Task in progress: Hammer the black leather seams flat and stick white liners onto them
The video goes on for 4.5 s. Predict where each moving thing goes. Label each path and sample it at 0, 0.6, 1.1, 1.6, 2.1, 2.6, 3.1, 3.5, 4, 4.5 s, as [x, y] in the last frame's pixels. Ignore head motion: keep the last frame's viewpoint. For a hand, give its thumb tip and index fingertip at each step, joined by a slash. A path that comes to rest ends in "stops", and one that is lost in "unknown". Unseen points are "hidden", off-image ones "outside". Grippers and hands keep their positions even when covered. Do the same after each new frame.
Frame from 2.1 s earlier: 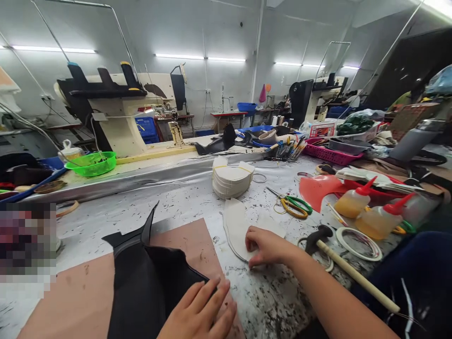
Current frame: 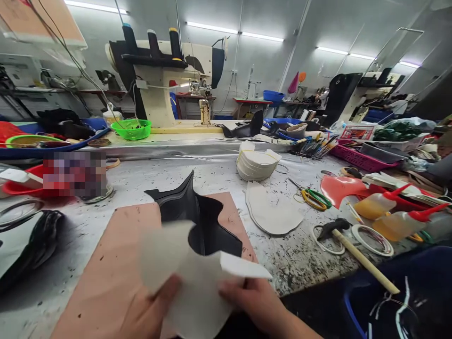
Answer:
white U-shaped liner: [196, 282] [200, 285] [201, 291] [196, 267] [185, 261] [199, 277] [195, 266] [199, 269] stops
right hand: [222, 293]/[215, 281] [221, 292]/[221, 290] [228, 288]/[222, 278] [232, 243]/[238, 247] [228, 246]/[217, 236] [211, 287]/[203, 257] [234, 258]/[220, 247] [225, 261]/[219, 250] [220, 278]/[218, 250] [227, 283]/[213, 276]

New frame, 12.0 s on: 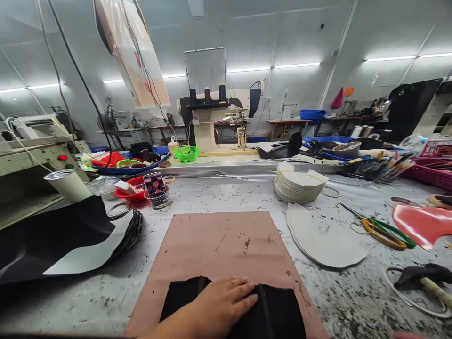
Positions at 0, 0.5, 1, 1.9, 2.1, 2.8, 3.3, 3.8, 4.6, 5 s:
black leather shoe upper: [237, 315] [242, 309] [264, 314] [275, 304] [274, 304] [268, 309] [261, 310] [258, 313] [249, 313] [225, 322]
wooden-handled hammer: [439, 292] [440, 284] [322, 265] [308, 249] [304, 248] [303, 255] [297, 255] [294, 259] [271, 254] [243, 261]
left hand: [240, 321]/[260, 301] [259, 315]/[268, 292] [270, 276]/[267, 282] [268, 273]/[273, 288] [269, 276]/[274, 289] [262, 274]/[267, 286] [259, 275]/[266, 287] [250, 278]/[260, 290] [241, 301]/[256, 304] [207, 285]/[213, 291]

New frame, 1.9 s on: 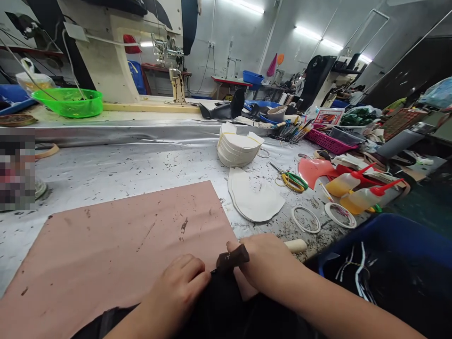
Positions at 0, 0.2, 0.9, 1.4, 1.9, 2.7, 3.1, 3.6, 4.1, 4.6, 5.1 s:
black leather shoe upper: [208, 313] [208, 313] [201, 323] [192, 331] [188, 336] outside outside outside outside outside outside
wooden-handled hammer: [247, 254] [242, 251] [241, 257] [234, 267] [229, 279] [193, 289] outside outside outside outside outside
left hand: [201, 275]/[208, 288] [203, 278]/[209, 289] [195, 277]/[201, 288] [190, 283]/[199, 290] [179, 291]/[192, 296] outside/[185, 330] outside outside outside outside outside
right hand: [244, 254]/[240, 259] [239, 255]/[236, 259] [235, 262]/[233, 264] [232, 262]/[228, 266] [226, 266]/[221, 274] [208, 276]/[202, 282] [188, 296]/[180, 304] [164, 298]/[156, 311] [153, 298]/[146, 314] [142, 306]/[136, 318] [134, 310]/[128, 324]

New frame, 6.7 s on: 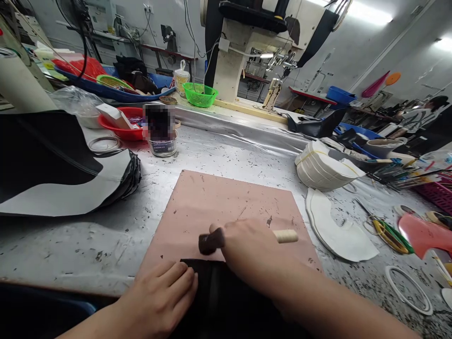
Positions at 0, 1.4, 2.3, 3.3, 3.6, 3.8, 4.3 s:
black leather shoe upper: [226, 306] [244, 314] [256, 223] [278, 213] [285, 210] [291, 207] [291, 207]
wooden-handled hammer: [230, 239] [277, 260] outside outside stops
white U-shaped liner: [339, 235] [339, 235] [339, 235] [339, 235] [339, 235] [328, 211] [352, 224]
left hand: [187, 292]/[205, 287] [204, 295]/[208, 300] [238, 212]/[250, 213] unknown
right hand: [225, 245]/[218, 251] [254, 251]/[250, 258] [400, 272]/[398, 260] [329, 235]/[330, 227] [332, 243]/[341, 235] [341, 237]/[347, 233] [444, 216]/[421, 215]

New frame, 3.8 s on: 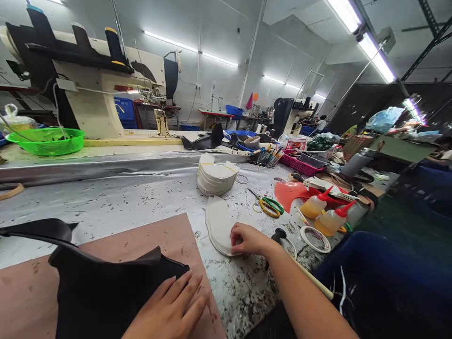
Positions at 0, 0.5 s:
white U-shaped liner: [222, 228] [245, 228]
left hand: [207, 337]/[215, 285] [239, 281]/[231, 245]
right hand: [233, 251]/[234, 246] [276, 197]/[270, 201]

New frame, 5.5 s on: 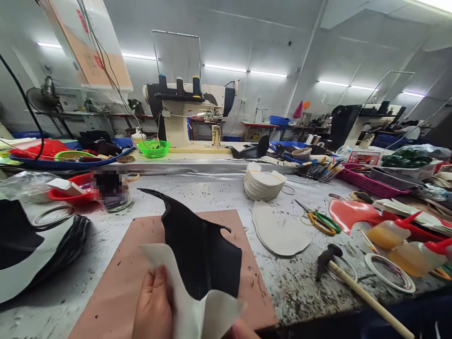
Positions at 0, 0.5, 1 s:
white U-shaped liner: [192, 306] [195, 300] [208, 292]
left hand: [168, 261]/[174, 270] [176, 268]/[168, 264] unknown
right hand: outside/[201, 312] [231, 302]/[221, 289] [232, 281]/[225, 281]

